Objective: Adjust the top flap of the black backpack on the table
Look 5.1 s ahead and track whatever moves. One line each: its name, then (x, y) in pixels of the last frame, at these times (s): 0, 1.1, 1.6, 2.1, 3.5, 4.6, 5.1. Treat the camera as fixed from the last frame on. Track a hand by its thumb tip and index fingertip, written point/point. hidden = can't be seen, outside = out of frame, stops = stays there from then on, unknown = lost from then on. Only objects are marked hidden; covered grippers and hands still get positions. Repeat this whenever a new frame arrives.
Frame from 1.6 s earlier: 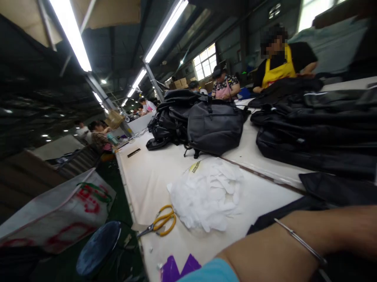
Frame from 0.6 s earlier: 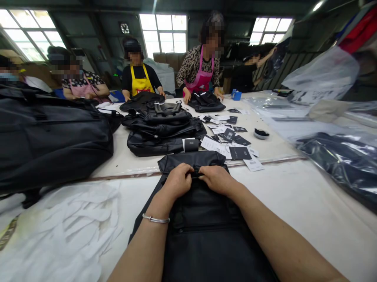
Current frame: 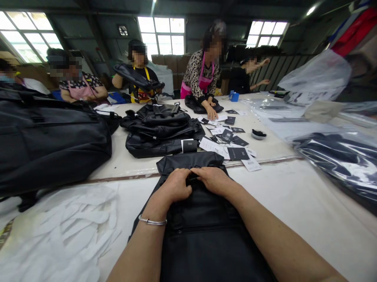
left hand: (188, 184)/(192, 178) (184, 180)/(189, 179) (185, 182)/(187, 179) (192, 183)/(196, 178) (190, 175)/(193, 171) stops
right hand: (199, 179)/(192, 171) (198, 179)/(197, 174) (196, 184)/(189, 176) (195, 185)/(199, 183) (195, 176)/(195, 175) (198, 177)/(196, 172) (200, 189)/(195, 184)

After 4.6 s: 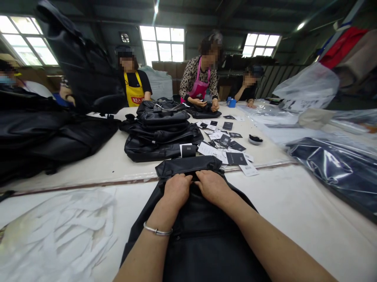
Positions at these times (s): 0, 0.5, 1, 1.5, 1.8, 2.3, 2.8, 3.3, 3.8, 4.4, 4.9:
black backpack with top flap: (199, 233) (198, 235) (198, 235) (198, 238) (199, 235) (196, 232) (197, 214) (197, 211) (198, 219) stops
left hand: (190, 182)/(191, 180) (189, 180)/(189, 177) (185, 178)/(187, 177) (192, 191)/(190, 183) (192, 193)/(191, 186) (149, 167)/(150, 163) (155, 174)/(157, 162) (161, 168)/(165, 163) (159, 168)/(160, 169) (175, 156)/(172, 159) (174, 156)/(173, 159)
right hand: (196, 182)/(195, 177) (199, 194)/(194, 189) (197, 185)/(194, 177) (194, 189)/(191, 181) (193, 189)/(187, 181) (203, 170)/(197, 165) (221, 167)/(212, 156) (217, 161)/(213, 159) (217, 162)/(217, 164) stops

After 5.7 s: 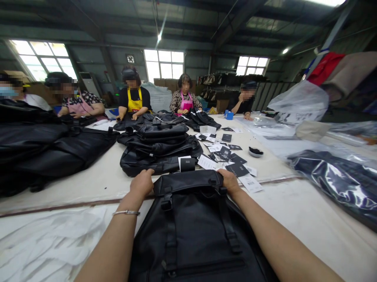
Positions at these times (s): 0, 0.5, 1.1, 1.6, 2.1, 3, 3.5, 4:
black backpack with top flap: (197, 239) (196, 226) (194, 220) (195, 221) (195, 220) (200, 245) (198, 248) (207, 252)
left hand: (152, 180)/(155, 173) (159, 185)/(161, 174) (156, 181)/(158, 180) (161, 181)/(163, 174) (158, 180)/(160, 177) (155, 181)/(153, 182) (158, 174)/(153, 172) (212, 214)/(221, 202)
right hand: (219, 176)/(216, 175) (216, 177)/(210, 169) (217, 174)/(215, 175) (216, 176)/(211, 171) (217, 174)/(214, 175) (225, 175)/(222, 172) (227, 201)/(223, 200) (231, 200)/(225, 193)

